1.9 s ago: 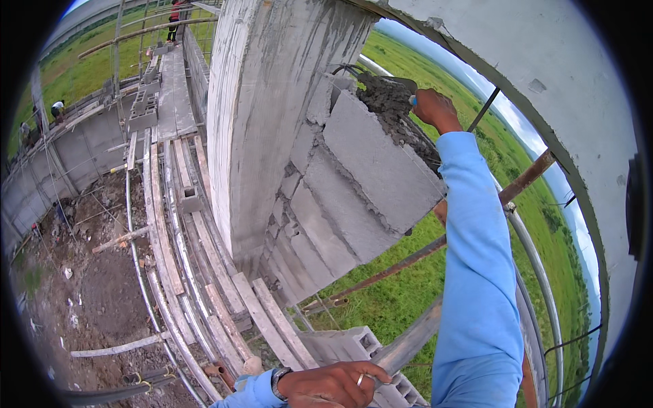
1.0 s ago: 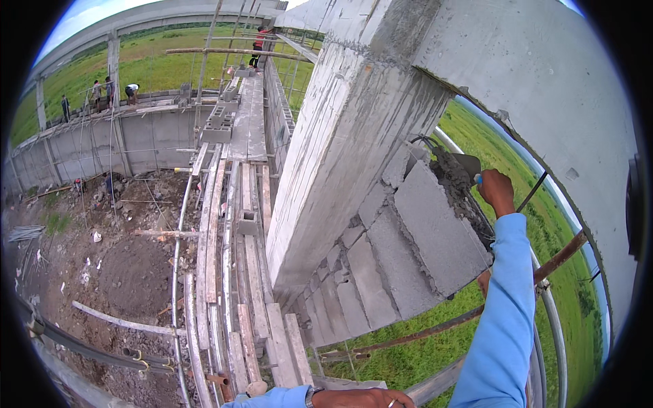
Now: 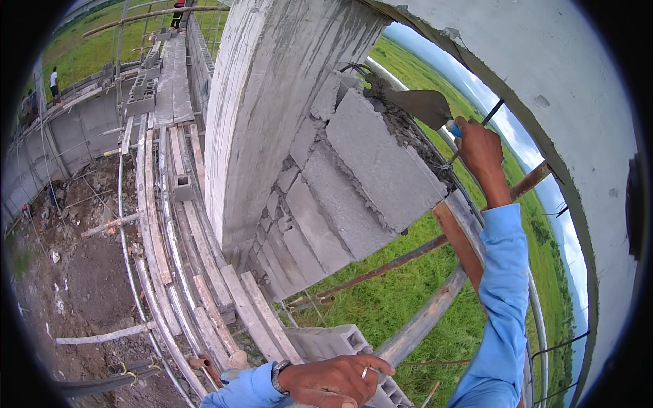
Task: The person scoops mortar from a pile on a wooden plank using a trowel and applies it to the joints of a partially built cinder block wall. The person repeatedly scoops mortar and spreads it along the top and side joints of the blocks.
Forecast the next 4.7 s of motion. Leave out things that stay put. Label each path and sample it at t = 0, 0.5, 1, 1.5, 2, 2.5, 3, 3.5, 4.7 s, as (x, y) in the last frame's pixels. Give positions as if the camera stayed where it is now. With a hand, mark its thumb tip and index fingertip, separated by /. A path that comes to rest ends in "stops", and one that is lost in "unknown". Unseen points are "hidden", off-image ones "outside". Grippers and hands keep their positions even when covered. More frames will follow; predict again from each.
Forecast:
steel trowel with blue handle: (431, 110) (403, 88) (417, 79) (431, 102) (423, 103) (441, 105) (464, 336) outside outside
left hand: outside outside outside outside/(327, 407) outside (357, 400)/outside (307, 381)/(302, 395) (367, 240)/(385, 238) outside
right hand: (461, 139)/(459, 125) (431, 105)/(430, 104) (436, 95)/(437, 97) (455, 122)/(455, 115) (446, 122)/(447, 122) (464, 132)/(463, 130) (446, 377)/(464, 367) outside outside

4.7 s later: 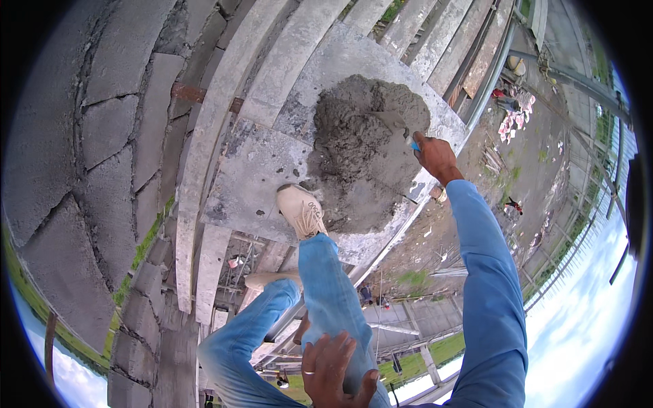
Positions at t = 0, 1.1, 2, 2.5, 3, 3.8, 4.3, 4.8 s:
steel trowel with blue handle: (401, 131) (365, 161) outside hidden hidden hidden hidden hidden
left hand: (374, 371)/(350, 343) (361, 375)/(334, 350) outside unknown
right hand: (417, 150)/(418, 140) (363, 186)/(369, 193) outside/(460, 385) unknown

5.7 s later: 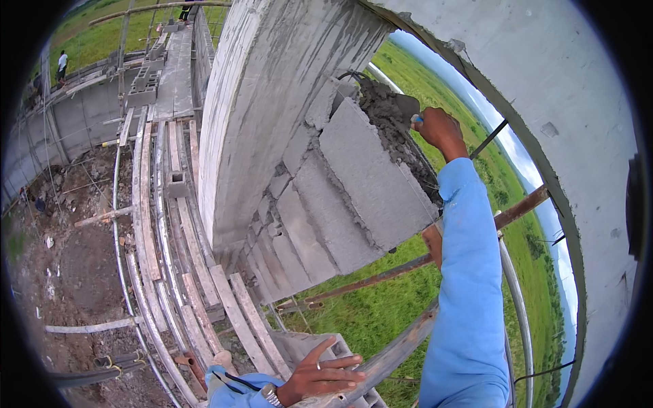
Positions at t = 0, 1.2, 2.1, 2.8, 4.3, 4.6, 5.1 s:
steel trowel with blue handle: (406, 109) (414, 130) (389, 85) (417, 113) (387, 68) (399, 61) (397, 59)
right hand: (414, 128)/(424, 123) (428, 128)/(437, 140) (403, 98)/(410, 95) (432, 109)/(441, 117) (410, 85)/(409, 81) (420, 77)/(420, 78) (427, 75)/(425, 72)

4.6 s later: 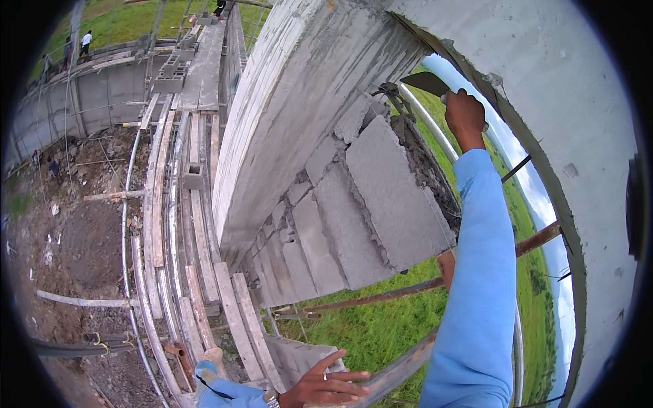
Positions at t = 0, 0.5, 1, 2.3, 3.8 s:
steel trowel with blue handle: (433, 86) (432, 83) (417, 96) (509, 330) outside
left hand: (345, 397)/(354, 388) (349, 400)/(356, 393) (351, 400)/(360, 394) outside/(344, 388) outside
right hand: (452, 104)/(452, 104) (459, 103)/(457, 99) (440, 103)/(443, 105) (488, 383)/(504, 372) outside

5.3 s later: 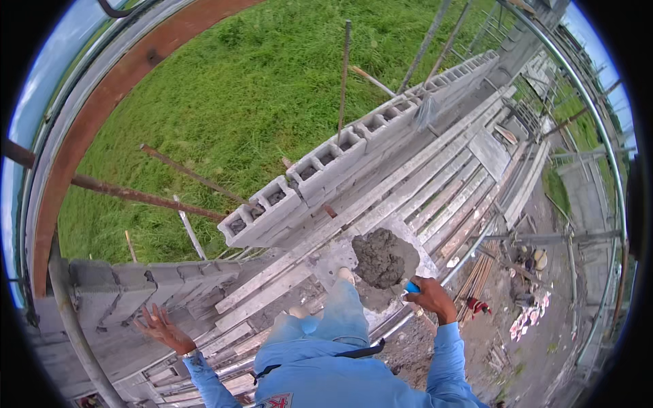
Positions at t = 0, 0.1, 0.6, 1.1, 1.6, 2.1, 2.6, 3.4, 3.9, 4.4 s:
steel trowel with blue handle: (391, 272) (374, 262) (72, 282) hidden hidden hidden hidden hidden hidden (236, 251)
left hand: (157, 319)/(141, 318) (141, 355)/(122, 353) outside/(125, 405) (140, 402)/(119, 402) (141, 396)/(123, 395) (132, 398)/(118, 399) (133, 398)/(119, 403) (138, 392)/(123, 396) (147, 403)/(127, 403) outside/(110, 405)
right hand: (407, 298)/(414, 290) (404, 289)/(411, 279) (78, 311)/(78, 269) unknown

